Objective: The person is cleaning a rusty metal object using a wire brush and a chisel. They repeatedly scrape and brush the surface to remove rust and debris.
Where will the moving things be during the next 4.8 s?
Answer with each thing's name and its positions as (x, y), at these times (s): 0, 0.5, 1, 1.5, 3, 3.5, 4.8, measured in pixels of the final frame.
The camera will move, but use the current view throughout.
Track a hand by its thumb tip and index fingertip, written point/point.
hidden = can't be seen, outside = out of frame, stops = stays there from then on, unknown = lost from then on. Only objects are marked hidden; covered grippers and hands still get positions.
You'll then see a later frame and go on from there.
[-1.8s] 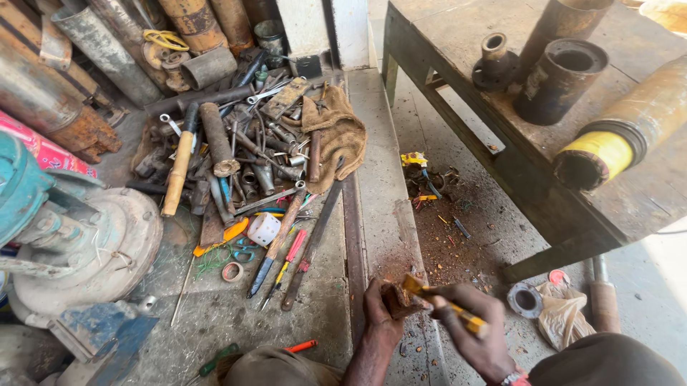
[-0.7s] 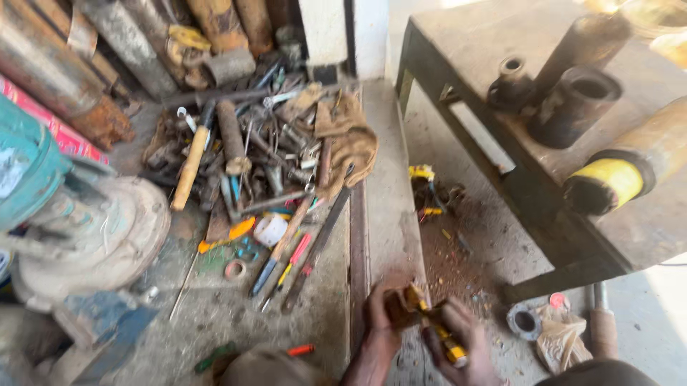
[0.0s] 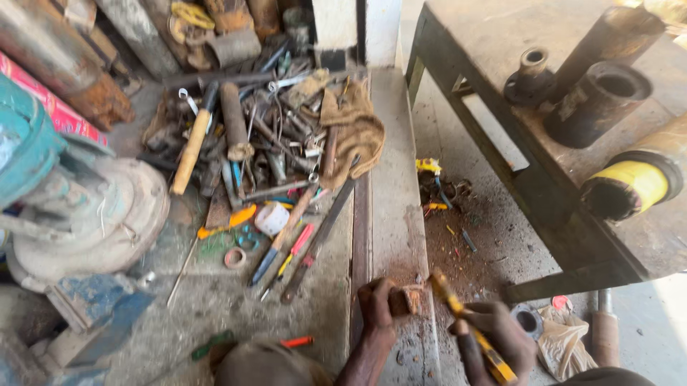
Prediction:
yellow chisel: (471, 327) (457, 332) (431, 335) (459, 342) (437, 333) (439, 329) (478, 326)
left hand: (390, 284)/(391, 292) (389, 286)/(385, 297) (380, 285)/(388, 293) (372, 285)/(378, 291) (378, 287)/(386, 288) stops
right hand: (457, 312)/(460, 315) (442, 321)/(442, 322) (430, 336)/(430, 331) (435, 338)/(433, 331) (433, 333)/(433, 328) (431, 330)/(432, 329) (458, 319)/(455, 321)

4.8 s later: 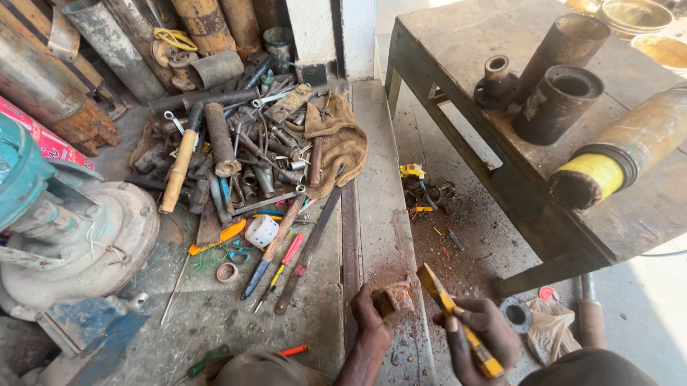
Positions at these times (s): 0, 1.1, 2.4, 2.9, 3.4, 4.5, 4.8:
rusty metal block: (394, 299) (397, 302) (392, 311) (388, 305) (385, 302) (369, 294) (323, 275)
yellow chisel: (458, 320) (453, 320) (428, 323) (427, 326) (439, 328) (453, 304) (386, 324)
left hand: (369, 288)/(376, 297) (366, 288)/(381, 290) (373, 280)/(388, 289) (361, 280)/(393, 280) (380, 293)/(374, 287) (338, 277)/(358, 275) (285, 269)/(293, 274)
right hand: (439, 314)/(437, 317) (437, 310)/(442, 312) (419, 323)/(420, 318) (427, 325)/(432, 324) (430, 324)/(435, 330) (445, 294)/(448, 305) (397, 326)/(389, 326)

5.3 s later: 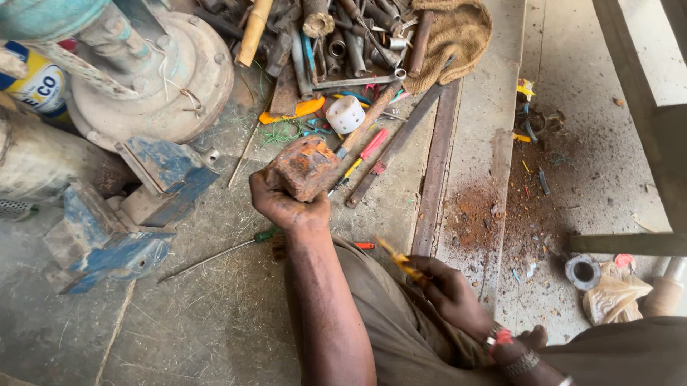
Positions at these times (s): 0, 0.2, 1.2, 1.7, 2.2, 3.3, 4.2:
rusty metal block: (305, 167) (305, 169) (288, 170) (283, 164) (293, 164) (295, 167) (300, 165)
yellow chisel: (406, 264) (389, 269) (392, 259) stops
red-handled brush: (356, 246) (356, 246) (356, 246) (332, 224) (529, 159) (560, 218) (498, 260)
left hand: (262, 168)/(274, 157) (262, 168)/(276, 155) (244, 173)/(261, 155) (245, 171)/(264, 146) (255, 166)/(270, 146) (260, 170)/(278, 147) (262, 167)/(283, 142)
right hand: (419, 282)/(408, 266) (411, 276)/(397, 258) (432, 268)/(424, 246) (376, 230)/(374, 226) (563, 184)/(551, 171) (609, 232)/(602, 223) (531, 263)/(524, 249)

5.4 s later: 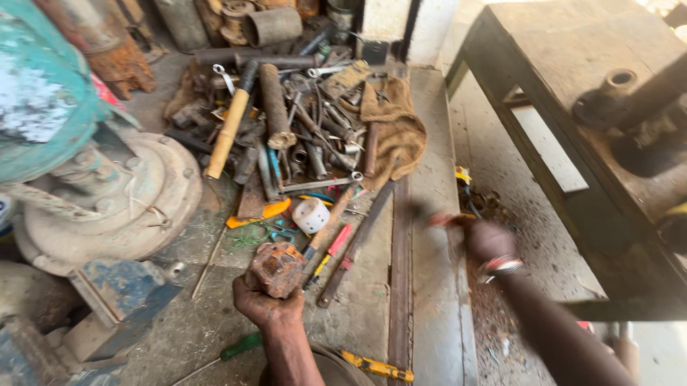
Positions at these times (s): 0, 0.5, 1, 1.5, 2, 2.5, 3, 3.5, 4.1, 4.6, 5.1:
rusty metal block: (276, 269) (272, 267) (278, 267) (286, 266) (332, 275) (439, 302) (437, 304) (417, 297) (458, 311) (466, 316) (465, 313)
yellow chisel: (377, 367) (377, 367) (377, 367) (377, 367) (388, 377) (650, 323) (525, 305) (504, 329) (557, 331) (549, 349) (541, 347)
red-handled brush: (442, 219) (420, 218) (489, 211) (339, 284) (283, 301) stops
left hand: (242, 273)/(253, 254) (239, 271)/(249, 259) (245, 269)/(255, 260) (251, 266)/(264, 248) (294, 265)/(310, 250) (411, 281)/(415, 283) (396, 285)/(437, 286) (388, 274)/(413, 278) (436, 278)/(448, 283) (454, 287)/(464, 293) (452, 289)/(460, 294)
right hand: (467, 238)/(452, 224) (454, 224)/(437, 215) (514, 224)/(507, 218) (389, 312)/(385, 281) outside/(396, 361) (614, 333)/(609, 308) (526, 335)/(527, 295) (505, 338)/(496, 326) (558, 333)/(550, 324) (548, 353)/(544, 342) (538, 352)/(538, 346)

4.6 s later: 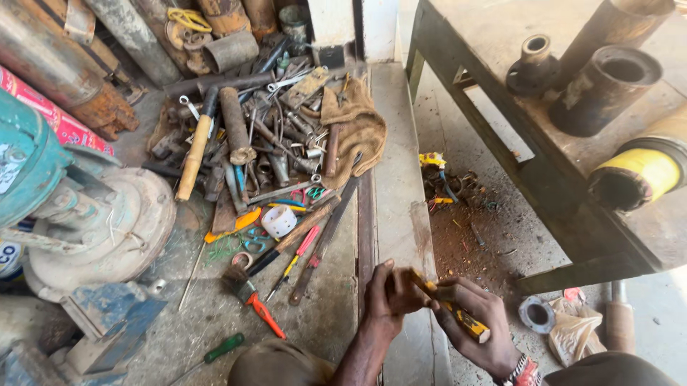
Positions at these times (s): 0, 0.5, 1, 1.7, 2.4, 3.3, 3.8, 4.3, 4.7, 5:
yellow chisel: (449, 306) (450, 305) (461, 312) (477, 310) (453, 308) (476, 315) (468, 302) (460, 305) (487, 300) (477, 302)
right hand: (444, 309)/(442, 300) (443, 311)/(445, 305) (439, 309)/(450, 306) (456, 304)/(460, 304) (442, 316)/(447, 312) (449, 307)/(457, 305) (450, 299)/(453, 301) (448, 302)/(453, 305) (458, 297)/(459, 298) (454, 303)/(460, 306)

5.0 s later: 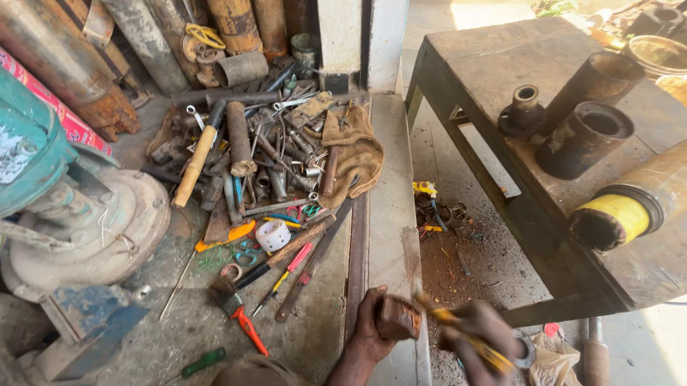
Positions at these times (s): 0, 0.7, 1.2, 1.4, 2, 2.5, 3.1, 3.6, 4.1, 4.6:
rusty metal block: (398, 317) (403, 331) (398, 328) (398, 325) (393, 322) (392, 322) (392, 318) (393, 319) (400, 321) (398, 321)
yellow chisel: (464, 332) (459, 344) (449, 341) (444, 338) (438, 336) (438, 337) (436, 328) (440, 334) (462, 340) (470, 342)
right hand: (442, 332)/(447, 335) (440, 336)/(442, 337) (435, 339)/(439, 340) (441, 338)/(446, 339) (432, 346)/(437, 340) (429, 339)/(435, 336) (430, 330)/(434, 327) (431, 337)/(434, 331) (437, 332)/(442, 334) (444, 324)/(449, 325)

